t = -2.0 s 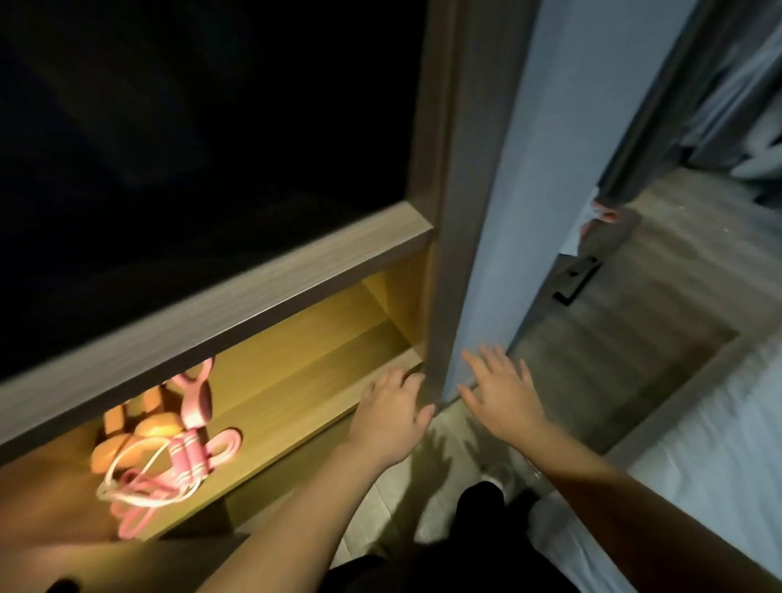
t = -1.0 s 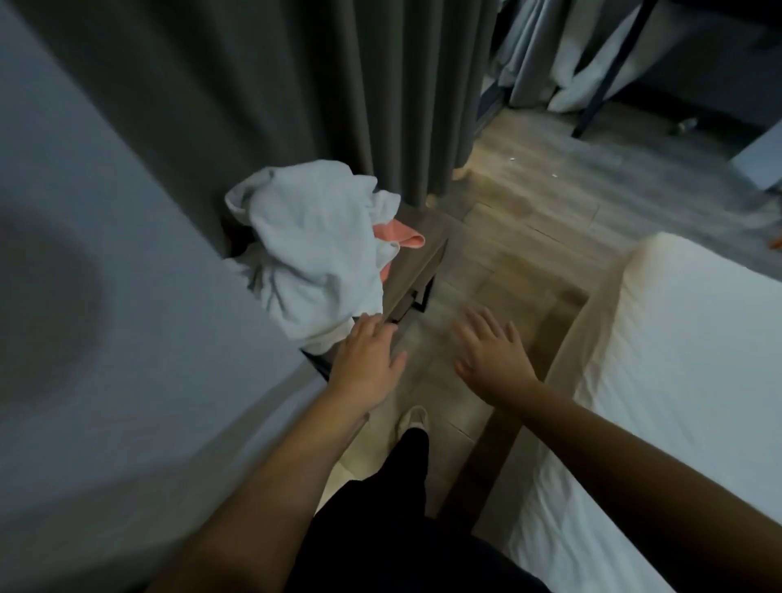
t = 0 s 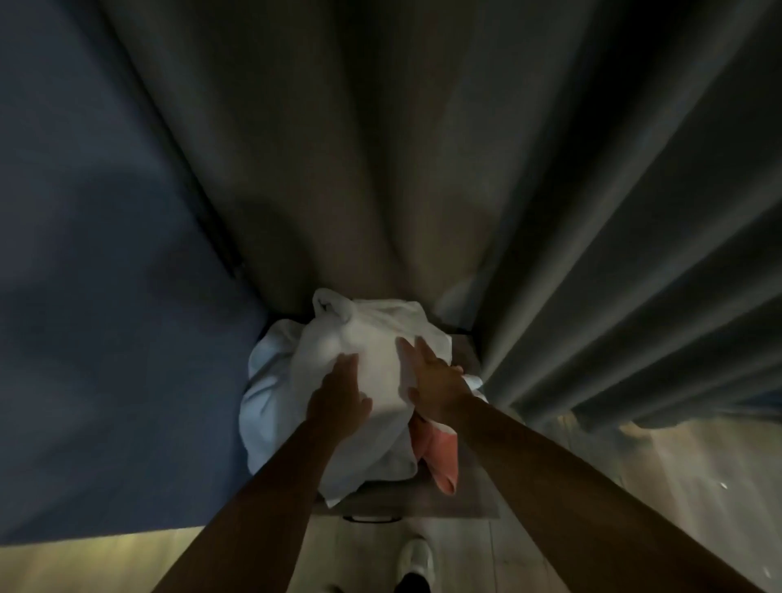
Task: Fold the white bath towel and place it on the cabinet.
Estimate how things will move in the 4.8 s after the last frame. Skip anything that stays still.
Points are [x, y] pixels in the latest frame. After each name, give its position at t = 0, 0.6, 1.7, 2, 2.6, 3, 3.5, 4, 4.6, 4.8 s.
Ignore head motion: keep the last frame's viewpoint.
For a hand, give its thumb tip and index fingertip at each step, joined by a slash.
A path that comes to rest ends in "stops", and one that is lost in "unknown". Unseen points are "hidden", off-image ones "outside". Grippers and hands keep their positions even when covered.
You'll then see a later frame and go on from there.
white bath towel: [373, 385] [370, 400] [65, 249] [19, 193] outside outside outside outside outside outside
left hand: [371, 393]/[353, 351] [337, 354]/[336, 344] unknown
right hand: [407, 386]/[403, 336] [398, 337]/[395, 336] unknown

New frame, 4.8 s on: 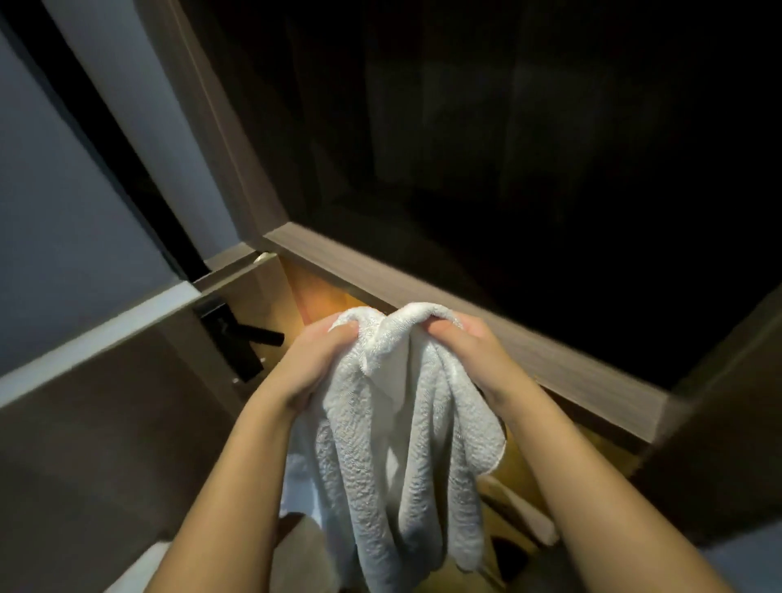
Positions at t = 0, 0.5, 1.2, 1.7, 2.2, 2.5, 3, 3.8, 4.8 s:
white bath towel: [391, 440] [352, 443] outside outside outside outside outside outside outside
left hand: [362, 329]/[377, 325] [344, 352]/[356, 353] [291, 559]/[303, 558] outside outside [312, 592]/outside [330, 575]/[346, 544] outside [325, 590]/outside
right hand: [423, 324]/[407, 333] [400, 372]/[385, 371] outside outside outside outside outside outside [391, 552]/[407, 558]

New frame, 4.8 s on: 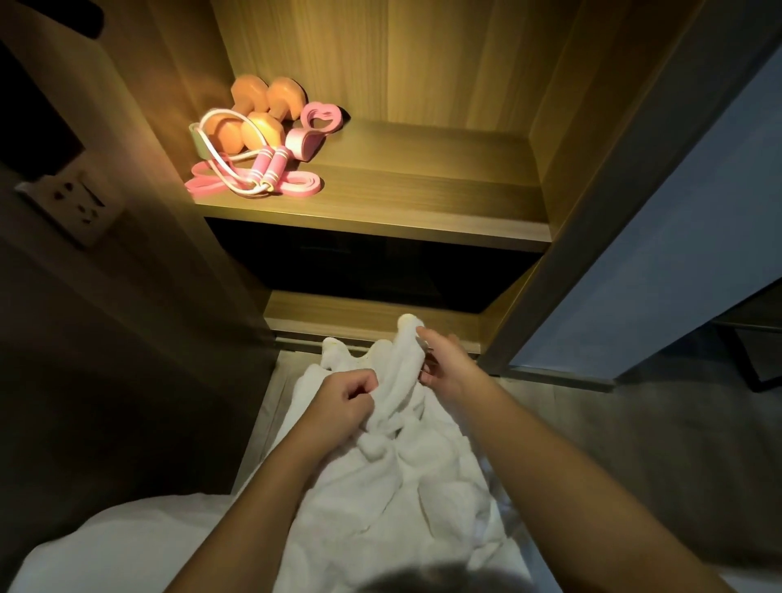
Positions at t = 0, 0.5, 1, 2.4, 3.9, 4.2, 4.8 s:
white bath towel: [397, 477] [406, 460] [424, 426] [413, 358] [426, 365] [421, 355] [435, 367]
left hand: [371, 399]/[374, 411] [389, 392]/[378, 412] [423, 257]/[429, 268] [324, 62]/[312, 104] [408, 156]/[398, 178] [388, 165]/[394, 131] [433, 189]/[429, 201]
right hand: [416, 333]/[426, 339] [442, 323]/[438, 311] [474, 302]/[445, 275] [472, 268]/[464, 285] [448, 215]/[447, 244] [454, 225]/[452, 243] [451, 230]/[456, 253]

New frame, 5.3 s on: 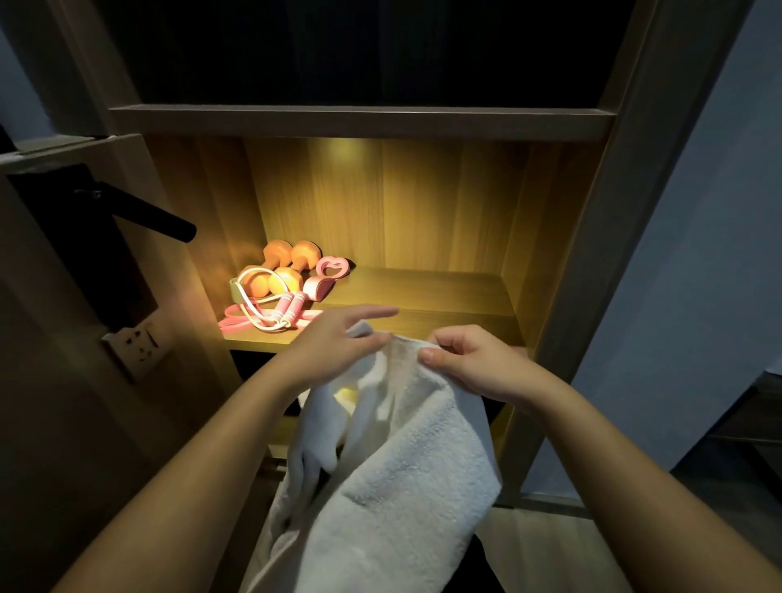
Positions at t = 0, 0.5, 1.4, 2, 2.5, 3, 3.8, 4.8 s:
white bath towel: [391, 471] [398, 469] [393, 404] [375, 363] [353, 324] [352, 342] [408, 356] [415, 333]
left hand: [388, 333]/[401, 309] [418, 362]/[420, 366] [401, 298]/[416, 285] [299, 185]/[292, 214] [263, 139]/[266, 174] [290, 164]/[287, 196] [442, 217]/[439, 233] [390, 176]/[397, 203]
right hand: [416, 350]/[427, 371] [414, 342]/[416, 362] [378, 303]/[392, 298] [438, 285]/[454, 298] [523, 280]/[543, 284] [448, 230]/[424, 233] [446, 215]/[463, 241] [388, 178]/[378, 194]

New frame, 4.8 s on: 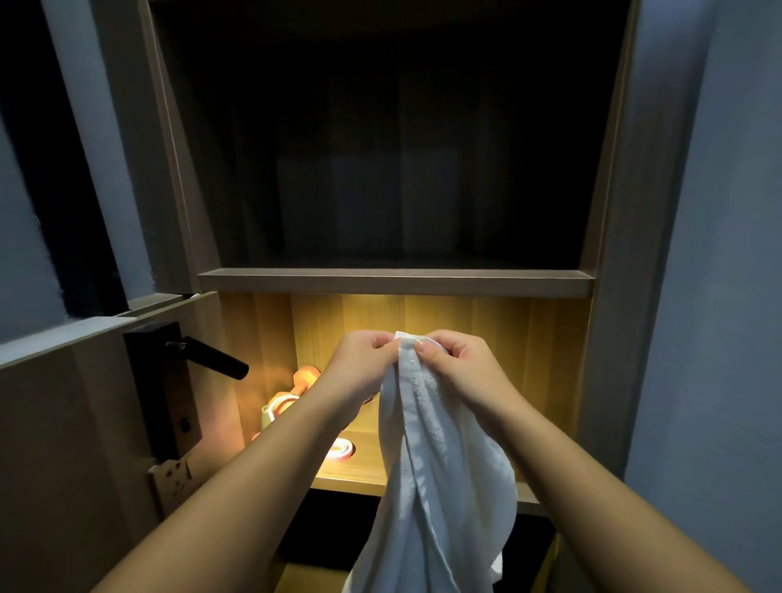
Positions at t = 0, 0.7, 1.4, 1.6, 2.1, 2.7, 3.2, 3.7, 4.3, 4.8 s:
white bath towel: [437, 477] [413, 474] [455, 400] [462, 385] [411, 383] [398, 403] [458, 425] [491, 443] [488, 462] [492, 462]
left hand: [414, 336]/[419, 358] [405, 329]/[411, 336] [439, 289]/[429, 312] [425, 270]/[417, 293] [401, 241]/[389, 251] [399, 266]/[391, 268] [438, 294]/[432, 307] [488, 372]/[474, 378] [448, 351]/[444, 363] [456, 390]/[443, 402]
right hand: [412, 340]/[404, 352] [410, 333]/[414, 338] [444, 217]/[446, 227] [448, 215]/[450, 229] [435, 189]/[432, 206] [421, 207]/[414, 217] [462, 234]/[460, 249] [503, 239]/[498, 247] [548, 271]/[542, 280] [534, 238]/[525, 243]

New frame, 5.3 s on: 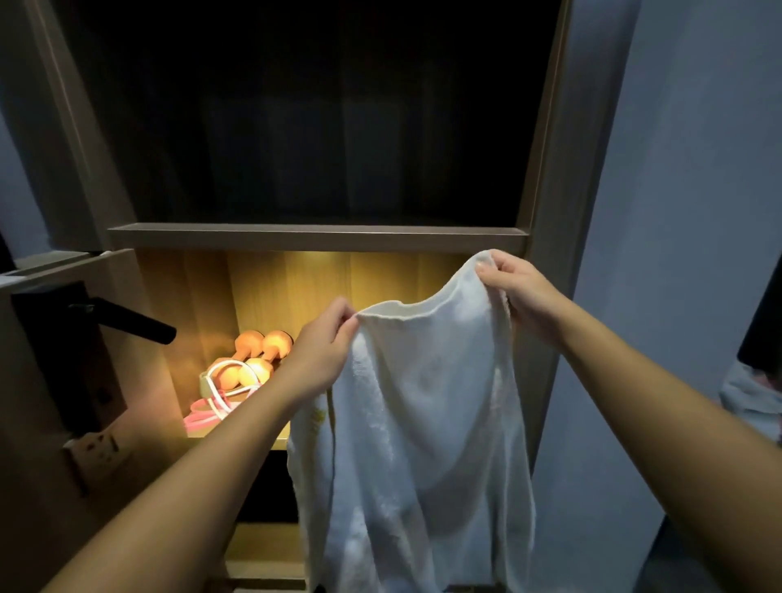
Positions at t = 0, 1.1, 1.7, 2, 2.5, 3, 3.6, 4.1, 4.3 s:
white bath towel: [415, 434] [386, 587] [373, 539] [369, 436] [379, 560] outside outside outside outside
left hand: [360, 314]/[361, 327] [390, 538]/[380, 536] [328, 481]/[323, 483] [314, 315]/[306, 320] [349, 374]/[329, 386] [368, 592]/outside outside outside outside
right hand: [464, 266]/[460, 275] [423, 514]/[423, 525] [448, 461]/[460, 475] [465, 329]/[467, 340] [478, 382]/[474, 400] outside outside stops

